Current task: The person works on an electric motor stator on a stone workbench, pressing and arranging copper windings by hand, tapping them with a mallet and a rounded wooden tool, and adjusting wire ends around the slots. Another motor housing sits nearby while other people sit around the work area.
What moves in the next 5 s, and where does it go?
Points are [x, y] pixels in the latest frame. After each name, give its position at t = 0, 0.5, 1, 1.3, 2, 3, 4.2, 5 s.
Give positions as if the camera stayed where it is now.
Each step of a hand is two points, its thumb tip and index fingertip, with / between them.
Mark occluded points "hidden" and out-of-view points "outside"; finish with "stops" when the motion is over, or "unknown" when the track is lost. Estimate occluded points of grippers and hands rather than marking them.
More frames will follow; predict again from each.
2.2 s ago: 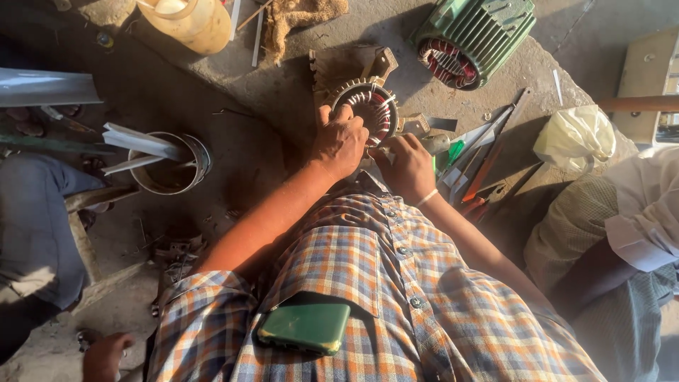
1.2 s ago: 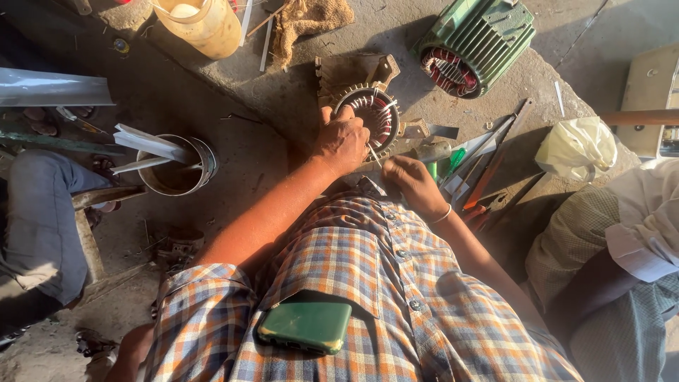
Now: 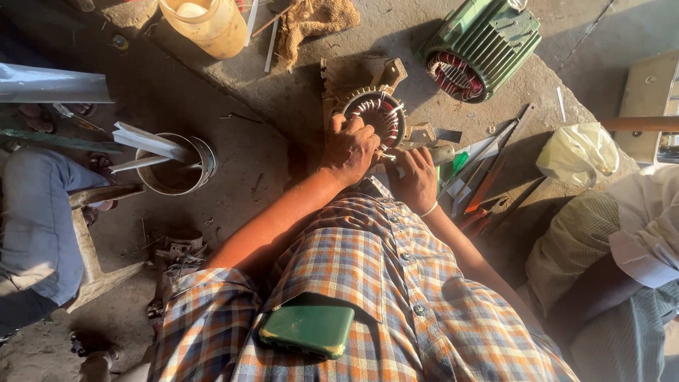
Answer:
white binding cord: [388, 157] [389, 157] [396, 156] [395, 157] hidden [380, 135] [384, 143] [377, 138]
left hand: [376, 147]/[372, 149] [381, 149]/[365, 123] [384, 152]/[368, 120] [384, 155]/[369, 117] [383, 152]/[366, 115] [384, 151]/[369, 114] [384, 149]/[368, 113] [369, 122]/[381, 111]
right hand: [387, 159]/[391, 150] [378, 132]/[386, 132] [386, 131]/[393, 132] [388, 134]/[394, 138] [380, 136]/[378, 137] [405, 111]/[400, 116] [398, 129]/[395, 141] [420, 140]/[434, 135]

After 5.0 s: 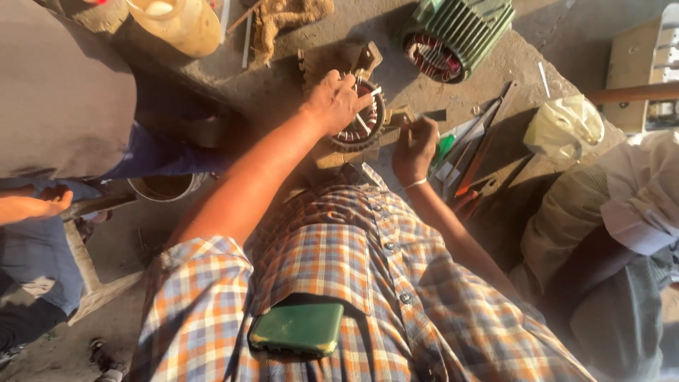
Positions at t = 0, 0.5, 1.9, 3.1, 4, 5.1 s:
mallet with green handle: [419, 150] [421, 147] [387, 113] [403, 151] [433, 139] [433, 139]
white binding cord: [363, 125] [363, 125] [384, 149] [372, 145] [362, 137] [344, 143]
left hand: [353, 112]/[364, 100] [351, 102]/[349, 111] [381, 191]/[389, 159] [365, 180]/[378, 160] [360, 155]/[358, 154] [351, 132]/[351, 139]
right hand: [405, 126]/[419, 120] [417, 167]/[427, 160] [394, 137]/[397, 126] [393, 164]/[395, 157] [394, 107]/[388, 104] [338, 178]/[340, 167]

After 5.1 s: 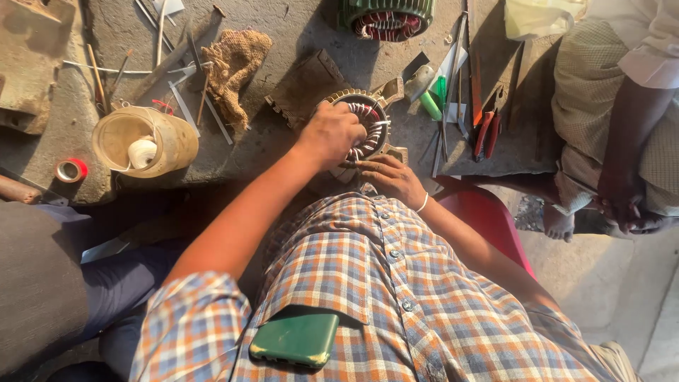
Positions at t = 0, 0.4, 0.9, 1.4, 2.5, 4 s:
motor stator with copper windings: [353, 125] [356, 127] [354, 124] [351, 122] [346, 94] [351, 120]
white binding cord: [358, 153] [356, 156] [357, 155] [361, 142] hidden [381, 153]
left hand: [354, 136]/[357, 141] [352, 145]/[352, 152] [353, 134]/[354, 137] [353, 143]/[346, 146] [359, 108]/[348, 106] [365, 142]/[353, 142]
right hand: [366, 180]/[363, 171] [370, 180]/[364, 170] [371, 172]/[367, 165] [370, 141]/[362, 133] [352, 95]/[349, 88] [402, 156]/[392, 157]

